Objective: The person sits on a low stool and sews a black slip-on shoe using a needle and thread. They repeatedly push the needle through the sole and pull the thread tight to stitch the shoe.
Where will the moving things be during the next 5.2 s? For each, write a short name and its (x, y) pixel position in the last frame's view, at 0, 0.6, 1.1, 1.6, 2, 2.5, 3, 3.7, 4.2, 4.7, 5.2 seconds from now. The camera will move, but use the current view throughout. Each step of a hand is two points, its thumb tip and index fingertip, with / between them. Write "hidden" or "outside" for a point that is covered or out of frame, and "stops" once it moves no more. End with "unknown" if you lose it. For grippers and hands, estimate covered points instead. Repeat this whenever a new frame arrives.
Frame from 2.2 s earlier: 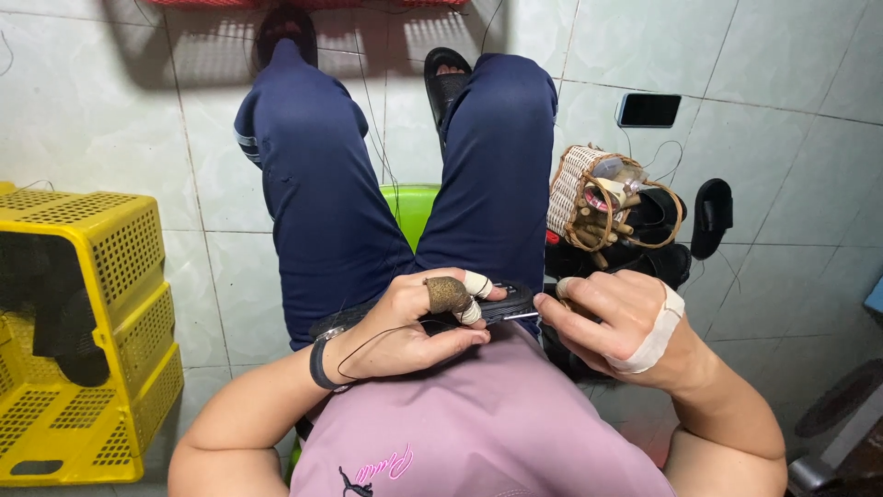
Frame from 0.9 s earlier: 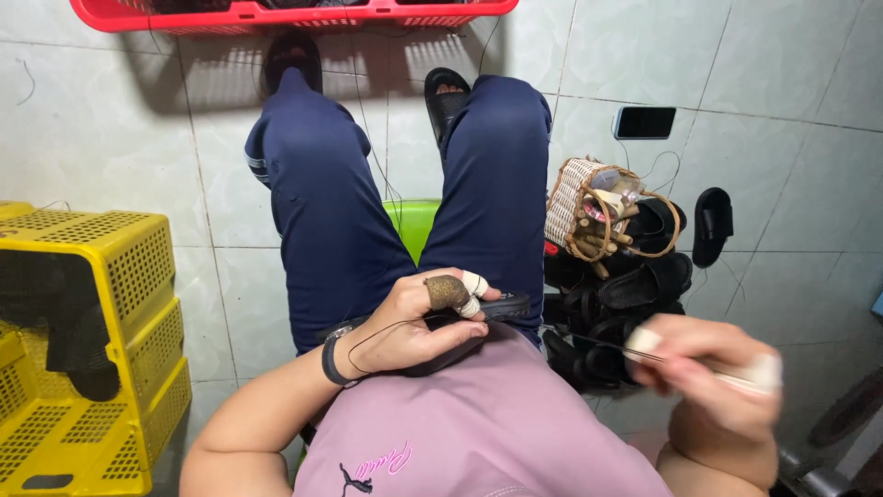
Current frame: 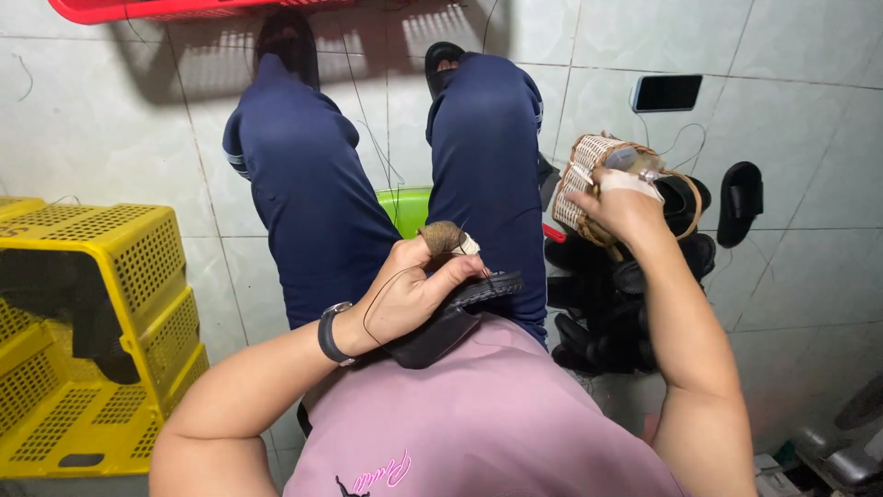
black slip-on shoe: (441, 320) (440, 295) (442, 291) (442, 295) (443, 303) (449, 293) (447, 302) (453, 338) stops
wooden-handled sewing awl: (592, 306) (557, 271) (551, 250) (535, 255) (521, 265) (543, 258) (536, 259) (532, 311) (538, 315) (562, 296) (558, 292)
black sewing thread: (379, 297) (387, 240) (393, 236) (394, 241) (412, 268) (413, 250) (413, 264) (419, 302) (416, 296) (419, 304) (421, 310)
left hand: (480, 254)/(482, 264) (465, 198)/(482, 224) (491, 217)/(493, 228) (495, 230)/(496, 231) (490, 235)/(487, 242) (494, 226)/(473, 252) (492, 235)/(470, 258) (512, 284)/(486, 299) (505, 294)/(470, 307) stops
right hand: (570, 195)/(590, 184) (535, 274)/(531, 248) (542, 254)/(538, 243) (527, 262)/(522, 254) (500, 277)/(509, 261) (514, 264)/(522, 262) (524, 245)/(522, 258) (514, 322)/(509, 300) (510, 337)/(514, 306) (541, 306)/(554, 283) (531, 297)/(516, 289)

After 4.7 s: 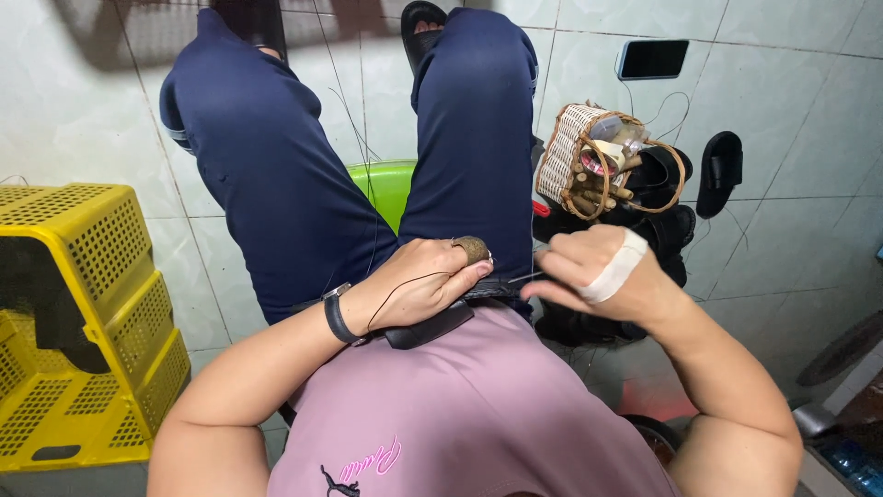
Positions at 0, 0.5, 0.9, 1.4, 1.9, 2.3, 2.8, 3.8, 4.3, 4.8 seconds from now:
black slip-on shoe: (441, 318) (441, 318) (441, 316) (441, 314) (441, 315) (459, 285) (460, 283) (462, 285) stops
wooden-handled sewing awl: (549, 273) (545, 270) (576, 276) (580, 271) (593, 245) (592, 242) (595, 248) (592, 247) (658, 228) (605, 254)
black sewing thread: (400, 286) (402, 293) (400, 288) (400, 285) (399, 285) (539, 278) (536, 276) (537, 278) (563, 272) (542, 261)
left hand: (491, 269)/(452, 282) (493, 271)/(453, 286) (496, 265)/(456, 283) (490, 263)/(456, 281) (491, 262)/(458, 279) (492, 296)/(479, 273) stops
right hand: (528, 285)/(541, 260) (517, 276)/(501, 267) (539, 288)/(533, 293) (541, 287)/(547, 290) (580, 256)/(571, 265) (573, 249)/(565, 252) (564, 263)/(564, 261) (559, 254)/(548, 253) (631, 221)/(614, 219) (572, 236)/(562, 221)

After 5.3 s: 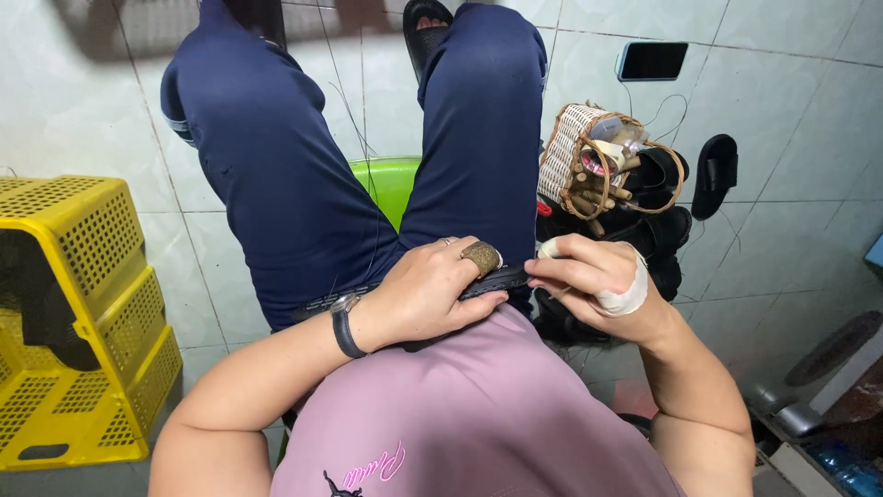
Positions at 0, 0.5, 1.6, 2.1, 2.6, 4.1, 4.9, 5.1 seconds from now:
black slip-on shoe: (476, 284) (476, 285) (449, 246) (470, 241) (467, 240) (467, 248) stops
wooden-handled sewing awl: (568, 276) (576, 301) (556, 259) (557, 256) (553, 257) (552, 277) (540, 261) (541, 265)
black sewing thread: (530, 282) (527, 295) (514, 242) (521, 237) (520, 237) (510, 260) (505, 253) (504, 254)
left hand: (501, 299)/(482, 282) (500, 298)/(487, 277) (502, 255)/(487, 230) (507, 254)/(489, 229) (505, 249)/(490, 225) (507, 254)/(502, 213) stops
right hand: (533, 276)/(526, 273) (537, 302)/(531, 303) (521, 240)/(518, 226) (523, 240)/(524, 228) (524, 240)/(520, 235) (511, 277)/(513, 275) (506, 256)/(509, 243) (506, 267)/(503, 256)

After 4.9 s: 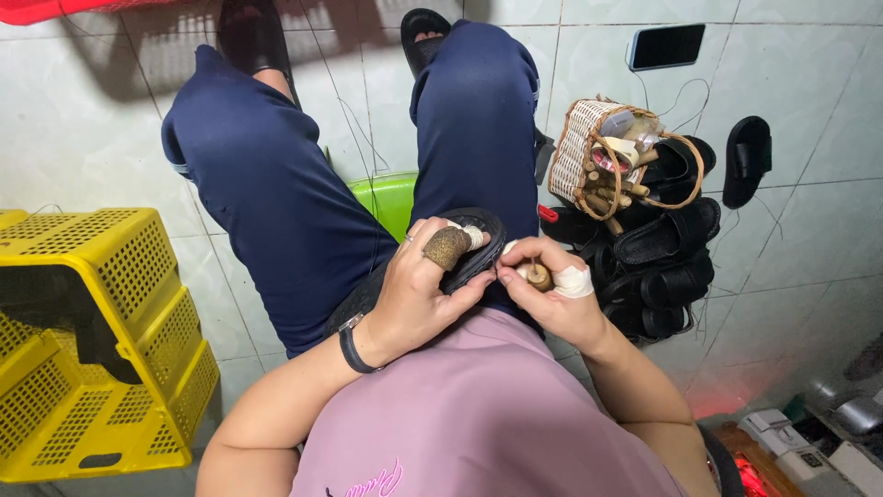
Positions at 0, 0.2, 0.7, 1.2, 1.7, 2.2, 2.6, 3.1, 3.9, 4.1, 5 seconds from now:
wooden-handled sewing awl: (535, 275) (538, 278) (548, 278) (545, 279) (554, 252) (551, 253) (533, 262) (534, 281) (533, 289) (532, 290) (535, 269)
left hand: (493, 271)/(487, 237) (493, 272)/(489, 237) (494, 270)/(486, 238) (491, 269)/(486, 237) (492, 270)/(486, 239) (491, 270)/(484, 239) (491, 271)/(484, 243) (486, 274)/(470, 259) (497, 288)/(488, 259) stops
right hand: (500, 271)/(503, 258) (502, 281)/(499, 270) (504, 279)/(502, 272) (504, 272)/(505, 266) (537, 266)/(521, 245) (533, 267)/(517, 248) (516, 273)/(504, 255) (519, 288)/(510, 273) (510, 297)/(506, 283) (512, 297)/(511, 281) (517, 282)/(511, 255)

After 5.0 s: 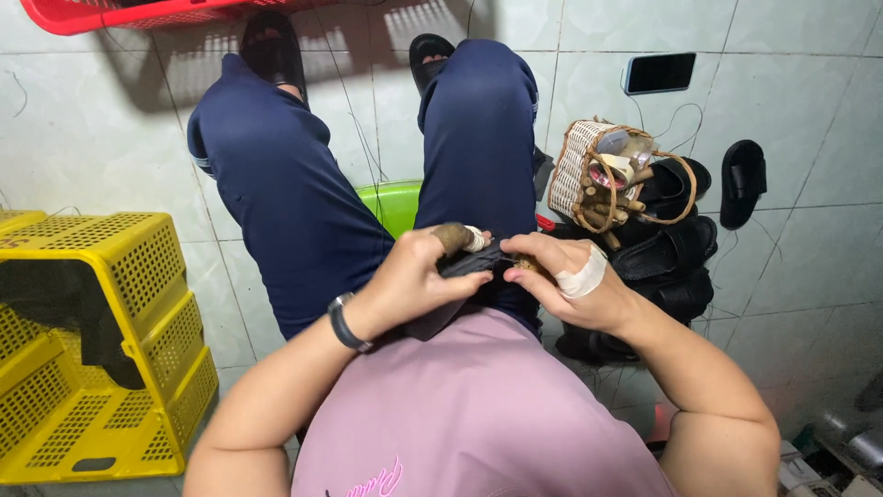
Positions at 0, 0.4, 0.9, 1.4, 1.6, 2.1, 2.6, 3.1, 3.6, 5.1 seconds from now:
black slip-on shoe: (455, 276) (471, 279) (411, 234) (386, 217) (408, 230) (387, 214) (381, 215) (380, 210) (393, 211) (396, 208)
wooden-handled sewing awl: (527, 262) (567, 314) (513, 309) (497, 283) (489, 277) (494, 273) (491, 271) (496, 275) (497, 273) (486, 244)
black sewing thread: hidden hidden hidden hidden hidden (392, 172) (379, 183) (378, 181) hidden (446, 254)
left hand: (493, 278)/(484, 248) (535, 305)/(507, 269) (483, 289)/(469, 234) (426, 286)/(423, 277) (382, 250)/(383, 242) (455, 284)/(435, 265) (429, 245)/(420, 249) (434, 267)/(426, 251) (437, 259)/(429, 253) (435, 258)/(436, 252)
right hand: (510, 274)/(505, 249) (562, 315)/(549, 279) (508, 283)/(492, 260) (484, 289)/(475, 259) (479, 283)/(468, 256) (492, 271)/(477, 247) (489, 275)/(477, 249) (486, 287)/(477, 256) (480, 284)/(469, 252) (467, 253)/(468, 197)

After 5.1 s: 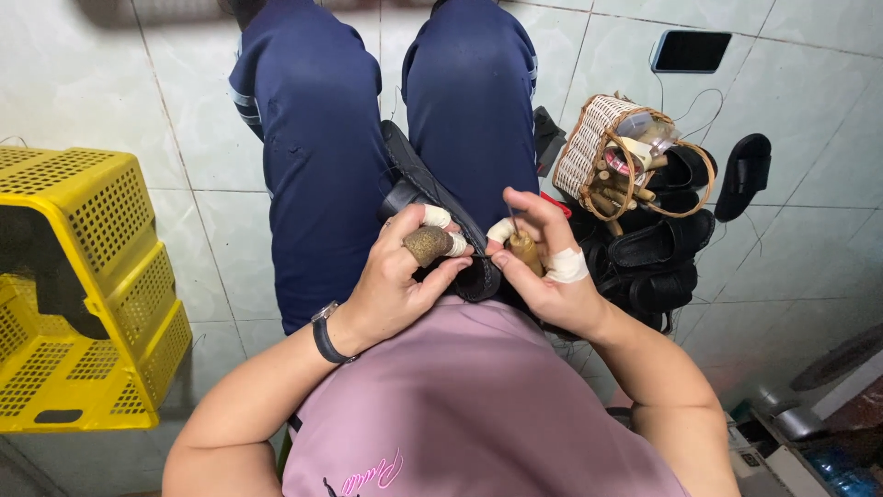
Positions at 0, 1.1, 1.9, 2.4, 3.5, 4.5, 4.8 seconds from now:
wooden-handled sewing awl: (523, 246) (520, 247) (510, 240) (751, 157) (555, 265) (552, 235) (548, 262)
black sewing thread: (480, 255) (468, 245) (447, 232) (649, 205) (513, 249) (513, 237) (506, 257)
left hand: (465, 257)/(467, 250) (451, 234)/(450, 232) (424, 236)/(424, 217) (488, 269)/(485, 219) (500, 275)/(484, 236) (493, 266)/(490, 250) (496, 265)/(491, 255)
right hand: (499, 252)/(509, 191) (486, 262)/(489, 208) (477, 265)/(476, 188) (709, 175)/(767, 90) (528, 265)/(523, 229) (542, 233)/(530, 202) (509, 263)/(514, 247)

